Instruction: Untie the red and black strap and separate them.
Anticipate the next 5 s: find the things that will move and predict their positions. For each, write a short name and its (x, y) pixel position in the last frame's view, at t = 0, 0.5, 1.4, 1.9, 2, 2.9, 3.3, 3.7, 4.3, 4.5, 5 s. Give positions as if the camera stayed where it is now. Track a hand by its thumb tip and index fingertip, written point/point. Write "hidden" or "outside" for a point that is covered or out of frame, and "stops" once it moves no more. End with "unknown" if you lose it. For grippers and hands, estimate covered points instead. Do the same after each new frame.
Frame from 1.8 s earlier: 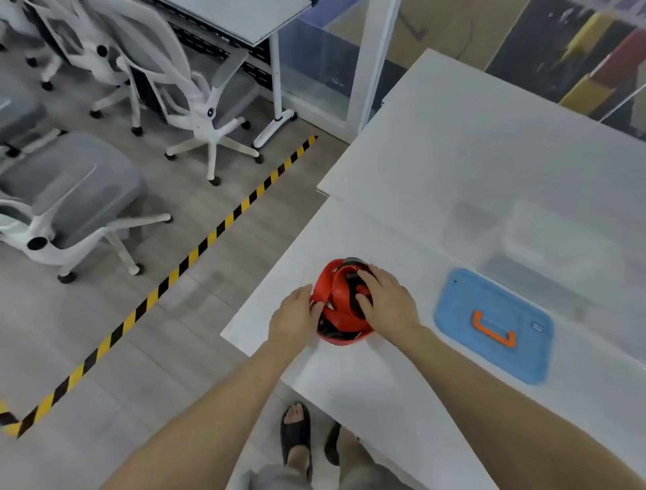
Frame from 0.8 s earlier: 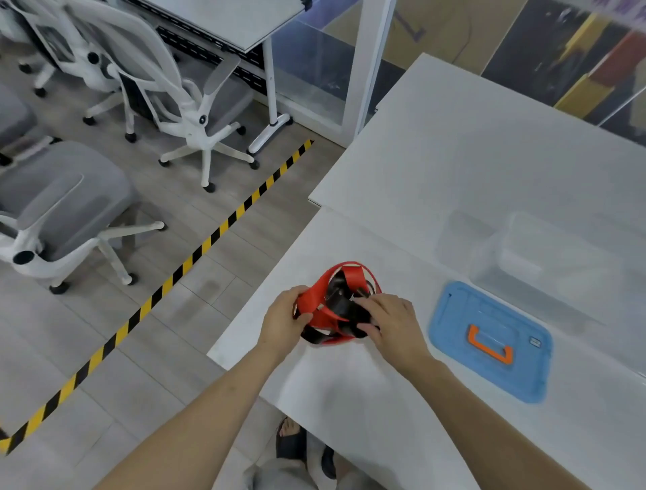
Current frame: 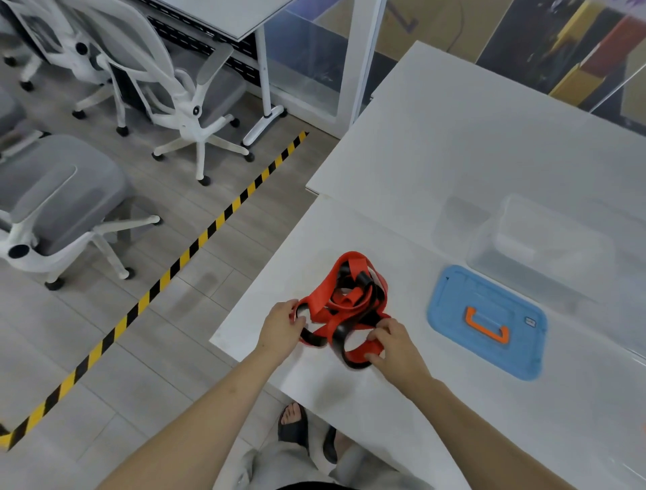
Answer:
red strap: (338, 301) (341, 307) (348, 311) (350, 310) (350, 307) (353, 333) (354, 336) (356, 335) (374, 341) (373, 345) (385, 348)
black strap: (348, 315) (353, 322) (371, 324) (366, 344) (356, 348) (327, 357) (335, 365) (339, 365) (365, 381) (370, 385) (391, 371)
left hand: (301, 319)/(306, 312) (288, 319)/(291, 297) (296, 307)/(297, 297) (307, 310)/(303, 295) (308, 309)/(305, 296) (312, 328)/(316, 314) (320, 341)/(312, 315) (304, 289)/(307, 283) (317, 333)/(321, 319) (344, 353)/(351, 333) (362, 345)/(365, 353)
right hand: (367, 354)/(367, 339) (375, 330)/(365, 319) (376, 294)/(390, 285) (379, 285)/(365, 272) (381, 280)/(365, 261) (389, 362)/(412, 371) (389, 380)/(395, 364) (386, 378)/(380, 368) (389, 387)/(385, 369) (388, 391)/(379, 379) (391, 390)/(407, 354)

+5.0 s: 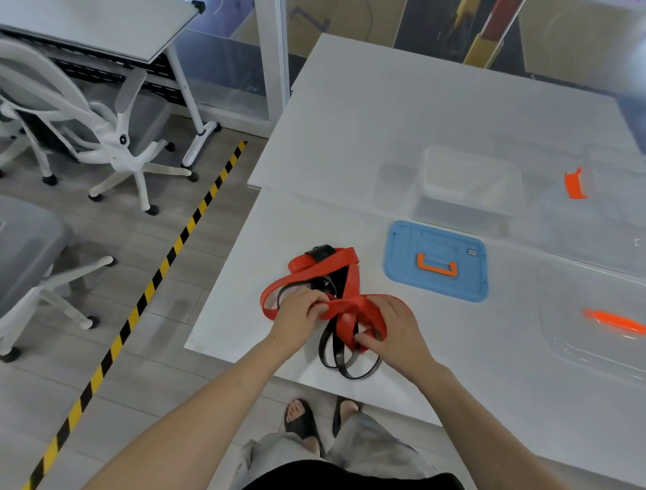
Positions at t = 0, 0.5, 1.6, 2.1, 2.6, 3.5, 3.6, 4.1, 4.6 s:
red strap: (345, 301) (348, 304) (371, 311) (379, 317) (375, 321) (399, 314) (402, 316) (378, 307) (351, 312)
black strap: (333, 308) (333, 308) (350, 304) (357, 302) (338, 306) (382, 302) (388, 305) (333, 299) (304, 277)
left hand: (324, 304)/(328, 310) (333, 300)/(339, 300) (337, 332)/(342, 325) (344, 314)/(346, 314) (293, 285)/(307, 286) (338, 298)/(337, 294) (338, 300)/(340, 298) (280, 268)/(283, 260) (268, 248)/(265, 234)
right hand: (358, 335)/(366, 302) (356, 334)/(360, 298) (386, 366)/(383, 340) (391, 357)/(388, 340) (397, 346)/(394, 327) (397, 341)/(409, 331) (392, 346)/(400, 322) (371, 315)/(367, 297) (390, 342)/(383, 332)

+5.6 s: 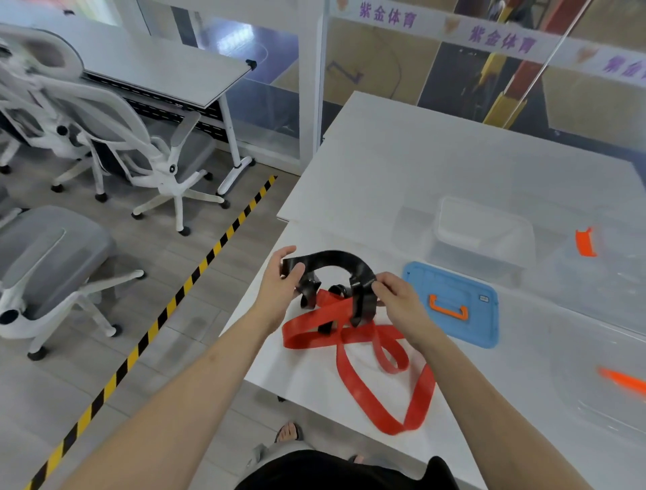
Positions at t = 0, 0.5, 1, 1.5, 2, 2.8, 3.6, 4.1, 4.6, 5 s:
red strap: (355, 343) (355, 343) (355, 342) (342, 339) (349, 335) stops
black strap: (338, 275) (349, 263) (327, 249) (313, 236) (297, 247) (321, 250) (343, 243) (412, 292) (511, 381) (589, 451)
left hand: (301, 265)/(298, 248) (357, 298)/(351, 276) (324, 262)/(331, 260) (307, 238)/(315, 235) (282, 237)/(285, 231) (305, 248)/(322, 247) (326, 226)/(341, 230) (403, 274)/(415, 292) (539, 397)/(528, 328) outside/(628, 414)
right hand: (374, 284)/(366, 291) (367, 255)/(358, 261) (352, 292)/(351, 281) (339, 309)/(338, 290) (333, 274)/(332, 278) (327, 213)/(325, 225) (339, 254)/(360, 214) (412, 305)/(429, 276) (553, 421)/(568, 387) outside

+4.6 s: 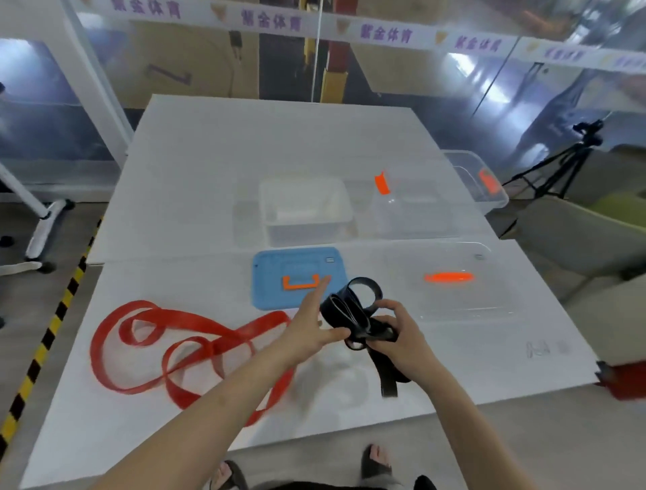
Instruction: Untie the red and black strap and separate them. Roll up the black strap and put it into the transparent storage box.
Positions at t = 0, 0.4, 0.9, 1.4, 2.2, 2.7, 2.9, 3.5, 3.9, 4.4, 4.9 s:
red strap: (192, 349) (192, 349) (192, 349) (192, 349) (192, 349) (192, 349) (192, 349) (207, 356) (223, 350) (229, 360) (302, 347)
black strap: (361, 321) (440, 341) (470, 354) (469, 353) (481, 347) stops
left hand: (352, 333)/(333, 278) (460, 363)/(432, 307) (483, 372)/(453, 330) (487, 385)/(449, 332) (366, 366)/(351, 346) (201, 392)/(194, 377) (163, 393)/(154, 378) (193, 376)/(158, 326) (151, 345)/(108, 323) (203, 388)/(198, 354) (289, 364)/(295, 354)
right hand: (373, 345)/(375, 312) (484, 355)/(467, 326) (495, 373)/(485, 336) (495, 372)/(485, 344) (397, 356)/(387, 338) (230, 371)/(225, 340) (196, 379)/(208, 318) (236, 358)/(233, 352) (272, 353)/(270, 354) (286, 354)/(274, 343) (332, 332)/(324, 315)

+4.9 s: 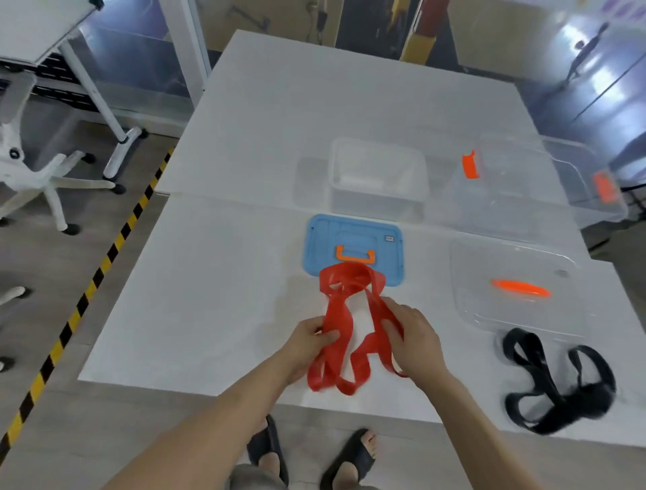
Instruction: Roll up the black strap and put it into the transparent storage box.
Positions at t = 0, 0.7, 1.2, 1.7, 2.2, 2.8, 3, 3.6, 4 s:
black strap: (555, 386) (555, 386) (555, 386) (555, 386) (555, 386) (555, 386) (535, 381) (516, 374) (548, 387)
left hand: (336, 338)/(342, 329) (338, 346)/(309, 329) (332, 350)/(307, 334) (342, 358)/(325, 337) (390, 364)/(377, 334) (529, 387)/(516, 357) (564, 391)/(548, 368) (572, 408)/(557, 390) outside/(630, 368)
right hand: (389, 318)/(382, 298) (373, 344)/(370, 319) (371, 343)/(394, 317) (390, 356)/(394, 325) (447, 368)/(440, 347) (593, 404)/(584, 387) (628, 397)/(614, 382) (623, 398)/(604, 383) outside

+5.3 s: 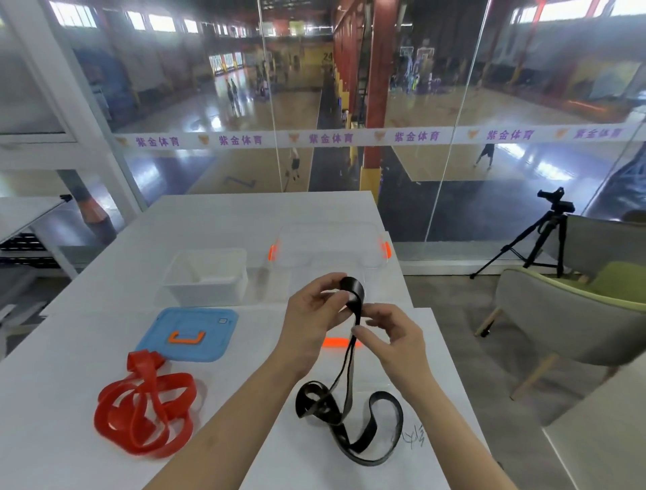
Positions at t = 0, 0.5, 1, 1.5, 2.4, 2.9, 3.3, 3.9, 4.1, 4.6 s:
black strap: (346, 389) (342, 381) (354, 365) (351, 377) (343, 367) (341, 365) (341, 359) (345, 373) (342, 372) (351, 377)
left hand: (345, 297)/(349, 281) (319, 276)/(316, 259) (318, 295)/(312, 262) (335, 313)/(339, 303) (337, 298)/(330, 277) (335, 293)/(336, 273) (319, 277)/(322, 264) (341, 321)/(346, 313) (338, 315)/(345, 308) (341, 328)/(343, 297)
right hand: (355, 329)/(361, 310) (352, 331)/(358, 315) (374, 306)/(373, 297) (363, 317)/(360, 308) (356, 326)/(362, 311) (356, 323)/(361, 305) (352, 319)/(360, 304) (351, 320)/(349, 306) (353, 328)/(352, 302) (357, 329)/(352, 320)

